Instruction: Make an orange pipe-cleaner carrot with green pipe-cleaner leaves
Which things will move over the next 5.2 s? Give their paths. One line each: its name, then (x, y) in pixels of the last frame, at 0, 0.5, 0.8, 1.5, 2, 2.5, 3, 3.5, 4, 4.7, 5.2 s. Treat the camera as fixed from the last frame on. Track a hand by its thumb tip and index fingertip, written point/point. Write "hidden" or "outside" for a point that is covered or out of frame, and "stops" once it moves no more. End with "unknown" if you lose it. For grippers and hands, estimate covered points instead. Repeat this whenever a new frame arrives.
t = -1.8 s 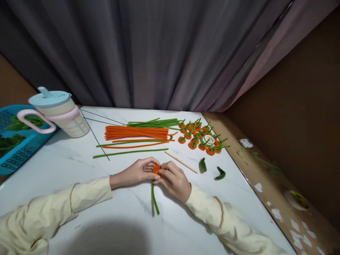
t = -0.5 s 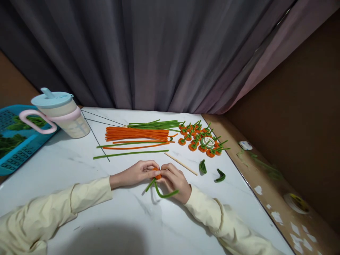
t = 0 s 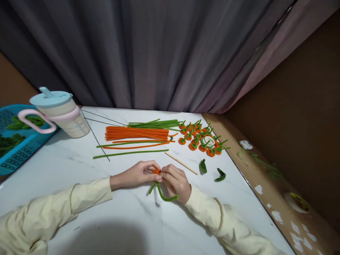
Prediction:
left hand: (161, 178)/(160, 175) (161, 173)/(163, 173) (163, 176)/(160, 177) (164, 179)/(164, 177) (163, 180)/(163, 177) (163, 180)/(163, 178) (163, 180)/(164, 178) (163, 180)/(165, 174) (164, 181)/(166, 177) (163, 184)/(167, 179) (160, 180)/(164, 171)

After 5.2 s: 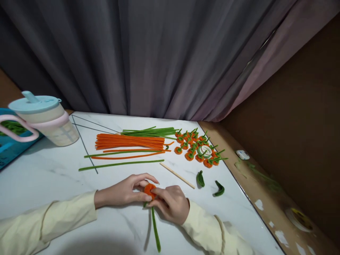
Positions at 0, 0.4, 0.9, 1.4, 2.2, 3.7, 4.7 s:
left hand: (152, 199)/(157, 187) (153, 196)/(156, 192) (153, 192)/(156, 188) (154, 191)/(154, 191) (154, 193)/(155, 188) (155, 197)/(153, 193) (154, 185)/(154, 185)
right hand: (150, 204)/(151, 192) (153, 200)/(150, 197) (151, 202)/(150, 196) (152, 199)/(148, 194) (149, 197)/(149, 197) stops

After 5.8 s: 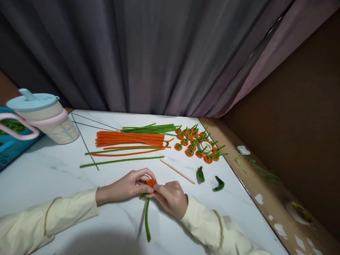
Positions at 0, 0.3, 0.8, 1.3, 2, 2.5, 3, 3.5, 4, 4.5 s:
orange pipe-cleaner coil with green stems: (151, 186) (151, 186) (150, 184) (151, 184) (150, 186) (151, 183) (154, 182) (154, 179) (151, 178) (151, 177)
left hand: (154, 189)/(154, 185) (154, 190)/(154, 186) (151, 179)/(154, 180) (153, 180)/(157, 179) (151, 177)/(155, 171) (150, 175)/(147, 176) (151, 179)/(154, 176) (150, 184)/(154, 170) (145, 182)/(153, 173) (147, 181)/(151, 176)
right hand: (151, 193)/(152, 191) (149, 195)/(152, 192) (151, 197)/(151, 183) (152, 193)/(151, 185) (153, 192)/(150, 179) (158, 181)/(157, 178) (159, 188)/(160, 187) (154, 186)/(155, 174) (159, 180)/(155, 173) (159, 185)/(156, 178)

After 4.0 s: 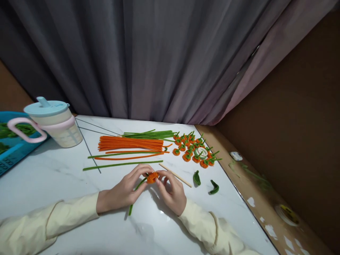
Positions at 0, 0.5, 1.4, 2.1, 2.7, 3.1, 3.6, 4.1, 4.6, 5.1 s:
left hand: (146, 181)/(154, 173) (148, 182)/(152, 176) (149, 183)/(153, 181) (150, 181)/(154, 181) (149, 185)/(155, 182) (149, 185)/(154, 182) (149, 185)/(154, 183) (148, 184)/(154, 181) (150, 180)/(154, 177) (151, 178)/(152, 176)
right hand: (159, 181)/(156, 174) (159, 184)/(156, 178) (158, 185)/(152, 182) (162, 185)/(152, 181) (161, 186)/(152, 184) (159, 187)/(152, 183) (159, 185)/(152, 183) (160, 184)/(151, 183) (157, 184)/(153, 177) (158, 183)/(153, 172)

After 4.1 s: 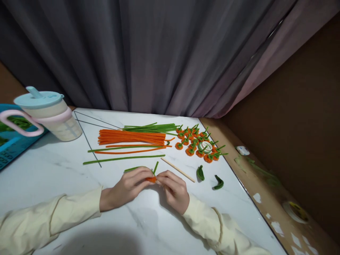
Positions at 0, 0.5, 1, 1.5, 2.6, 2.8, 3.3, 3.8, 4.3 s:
orange pipe-cleaner coil with green stems: (152, 178) (152, 175) (152, 171) (153, 174) (153, 168) (151, 169) (151, 170) (152, 167) (153, 165)
left hand: (150, 180)/(156, 178) (152, 177)/(156, 174) (153, 175)/(153, 171) (153, 177)/(155, 174) (152, 171)/(158, 168) (151, 172)/(156, 168) (150, 173)/(155, 171) (151, 169)/(153, 165) (152, 166)/(152, 158)
right hand: (162, 181)/(152, 180) (158, 181)/(155, 174) (159, 180)/(155, 168) (160, 180)/(155, 168) (157, 170)/(155, 161) (155, 171)/(153, 164) (154, 170)/(155, 170) (156, 165)/(154, 161) (156, 163)/(151, 162)

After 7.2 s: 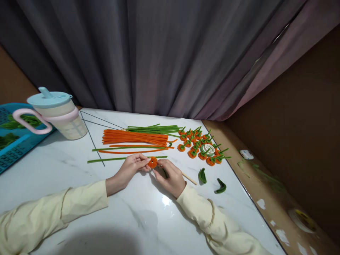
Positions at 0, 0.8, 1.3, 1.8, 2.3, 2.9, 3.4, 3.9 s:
left hand: (152, 159)/(148, 162) (154, 162)/(154, 162) (153, 161)/(152, 162) (154, 160)/(152, 162) (156, 161)/(153, 161) (151, 157)/(150, 156) (151, 156)/(150, 155) (154, 164)/(154, 157)
right hand: (156, 170)/(156, 164) (158, 169)/(156, 166) (158, 170)/(155, 167) (158, 169)/(157, 166) (159, 169)/(155, 165) (167, 167)/(166, 156) (179, 155)/(168, 161) (161, 163)/(159, 169)

